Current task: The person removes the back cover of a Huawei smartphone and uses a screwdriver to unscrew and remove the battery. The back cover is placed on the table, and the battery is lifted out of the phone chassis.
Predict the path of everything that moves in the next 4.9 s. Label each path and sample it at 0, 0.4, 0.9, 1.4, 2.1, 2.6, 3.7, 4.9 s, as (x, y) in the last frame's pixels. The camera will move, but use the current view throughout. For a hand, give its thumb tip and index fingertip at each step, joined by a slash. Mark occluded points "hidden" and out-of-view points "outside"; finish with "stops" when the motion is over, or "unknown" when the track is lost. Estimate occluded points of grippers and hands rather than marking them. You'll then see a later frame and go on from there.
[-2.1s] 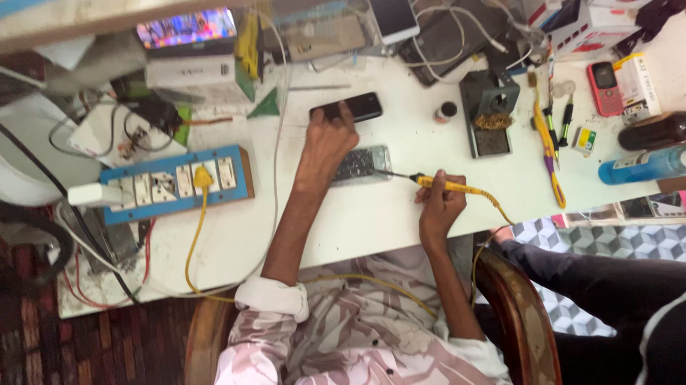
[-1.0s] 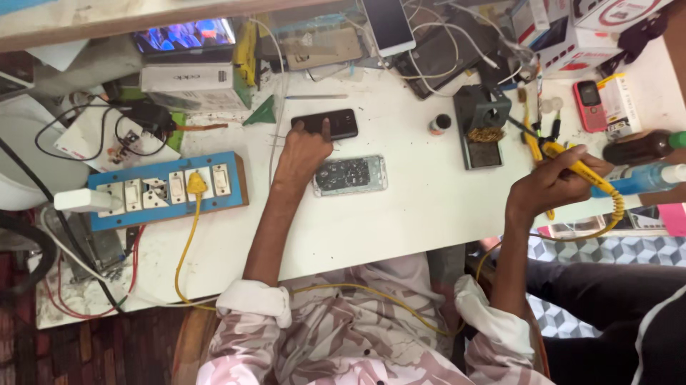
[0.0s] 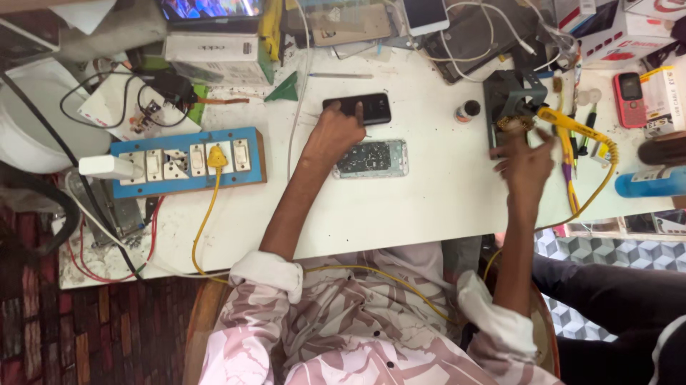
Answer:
cracked silver phone: (370, 158) (371, 158) (418, 155) (418, 101) (406, 78) stops
black Huawei phone: (357, 110) (356, 110) (355, 114) (370, 155) (386, 168) (382, 171) (385, 178) (384, 184)
black phone back cover: (357, 110) (356, 110) (355, 114) (370, 155) (386, 168) (382, 171) (385, 178) (384, 184)
metal tweezers: (306, 121) (309, 121) (317, 143) (325, 163) (343, 184) hidden (405, 163) (429, 148)
thin solder wire: hidden hidden hidden hidden (343, 161) (341, 164) (353, 134) (348, 136)
small black-capped bottle: (467, 110) (467, 110) (467, 110) (469, 100) (468, 86) stops
left hand: (350, 120)/(361, 95) (352, 123)/(363, 97) (358, 129)/(362, 104) (356, 170)/(374, 150) (397, 189)/(391, 164) (425, 167)/(433, 116) (326, 152)/(324, 146) (375, 207)/(374, 168)
right hand: (515, 127)/(533, 130) (378, 192)/(389, 128) (413, 181)/(446, 151) (408, 127)/(447, 103) (414, 100)/(434, 81) (433, 178)/(413, 176) (392, 205)/(406, 163) (400, 195)/(424, 141)

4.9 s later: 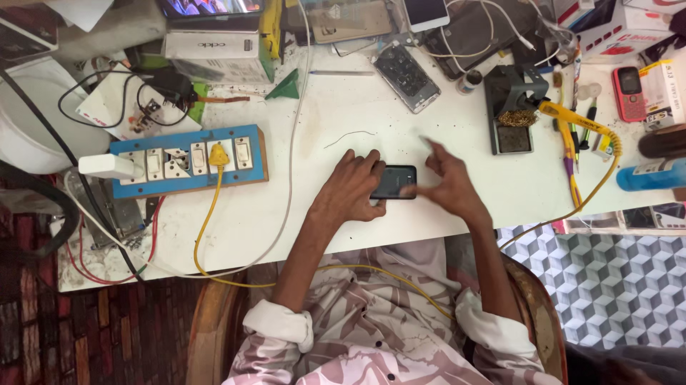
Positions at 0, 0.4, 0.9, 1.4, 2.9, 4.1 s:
black Huawei phone: (386, 182) (385, 181) (387, 174) (388, 170) (393, 169) (395, 168)
black phone back cover: (386, 182) (385, 181) (387, 174) (388, 170) (393, 169) (395, 168)
metal tweezers: (431, 144) (461, 145) (505, 146) (448, 157) (454, 158) (457, 156)
left hand: (378, 205)/(375, 165) (380, 202)/(377, 163) (385, 194)/(376, 158) (383, 194)/(374, 154) (382, 187)/(386, 156) (375, 189)/(374, 148)
right hand: (403, 192)/(425, 138) (630, 184)/(616, 184) (473, 172)/(488, 170) (399, 191)/(428, 159) (399, 187)/(433, 164) (403, 188)/(436, 163)

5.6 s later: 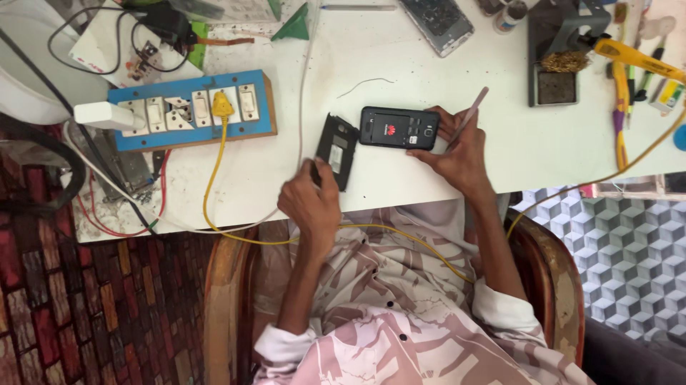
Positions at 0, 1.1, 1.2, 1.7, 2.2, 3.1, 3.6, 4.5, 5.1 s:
black phone back cover: (334, 153) (333, 107) (333, 107) (333, 107) (333, 107) (333, 107) (333, 107) (333, 107) (326, 100)
metal tweezers: (469, 115) (480, 95) (477, 94) (480, 91) (478, 101) stops
green and black screwdriver: (630, 86) (630, 86) (630, 86) (630, 86) (630, 86) (630, 94) (585, 107) (498, 131) (494, 131)
left hand: (320, 159)/(322, 173) (377, 151)/(349, 111) (387, 151)/(366, 105) (387, 153)/(366, 112) (384, 153)/(364, 111) (386, 152)/(366, 110) (386, 151)/(364, 110) (378, 150)/(363, 111) (346, 128)/(347, 104)
right hand: (409, 152)/(450, 119) (467, 105)/(470, 110) (473, 104)/(480, 113) (481, 98)/(489, 93) (603, 130)/(589, 136) (630, 70)/(638, 75) outside (483, 125)/(538, 122) (480, 126)/(534, 116)

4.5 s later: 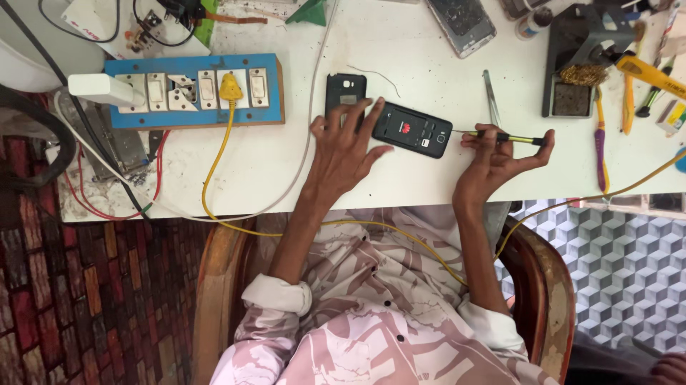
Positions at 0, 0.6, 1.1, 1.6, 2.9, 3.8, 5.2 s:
thin solder wire: (377, 74) (377, 74) (399, 56) (387, 50) stops
green and black screwdriver: (508, 138) (504, 137) (495, 133) (508, 136) (501, 142) (490, 147) (463, 143)
left hand: (386, 147)/(374, 106) (354, 121)/(357, 97) (365, 85)/(389, 57) (407, 153)/(400, 102) (398, 154)/(381, 111) (393, 157)/(383, 111) (357, 132)/(355, 116)
right hand: (494, 130)/(549, 132) (491, 131)/(545, 125) (482, 130)/(535, 117) (492, 130)/(550, 126) (483, 136)/(539, 139) (472, 142)/(521, 141) (445, 142)/(491, 128)

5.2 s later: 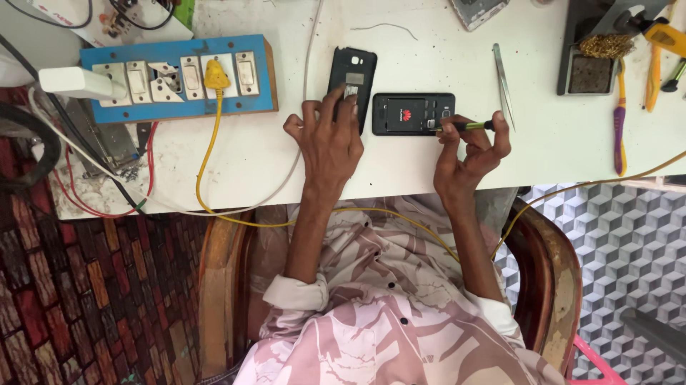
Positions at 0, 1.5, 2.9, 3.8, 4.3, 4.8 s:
green and black screwdriver: (469, 126) (497, 123) (519, 133) (505, 120) (488, 125) (505, 122)
left hand: (356, 116)/(353, 99) (386, 147)/(367, 117) (395, 142)/(385, 98) (384, 139)/(382, 118) (372, 119)/(358, 99) (379, 136)/(389, 126)
right hand: (450, 125)/(500, 111) (488, 117)/(547, 114) (520, 126)/(571, 133) (492, 114)/(551, 116) (475, 120)/(526, 111) (493, 114)/(550, 114)

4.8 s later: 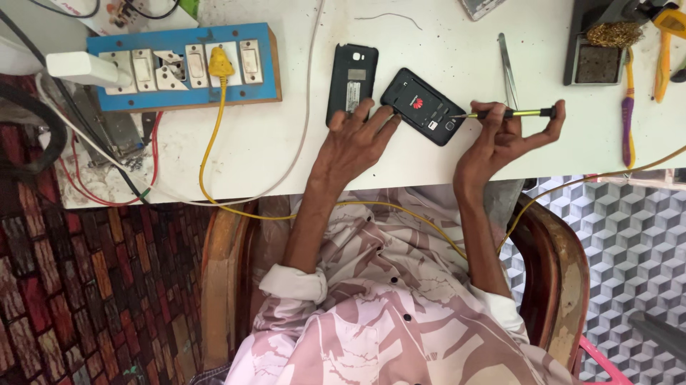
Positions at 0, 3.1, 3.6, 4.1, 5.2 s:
green and black screwdriver: (510, 113) (486, 120) (482, 121) (487, 123) (495, 123)
right hand: (498, 105)/(556, 105) (471, 114)/(530, 104) (467, 115)/(527, 103) (476, 115)/(536, 111) (484, 117)/(543, 116)

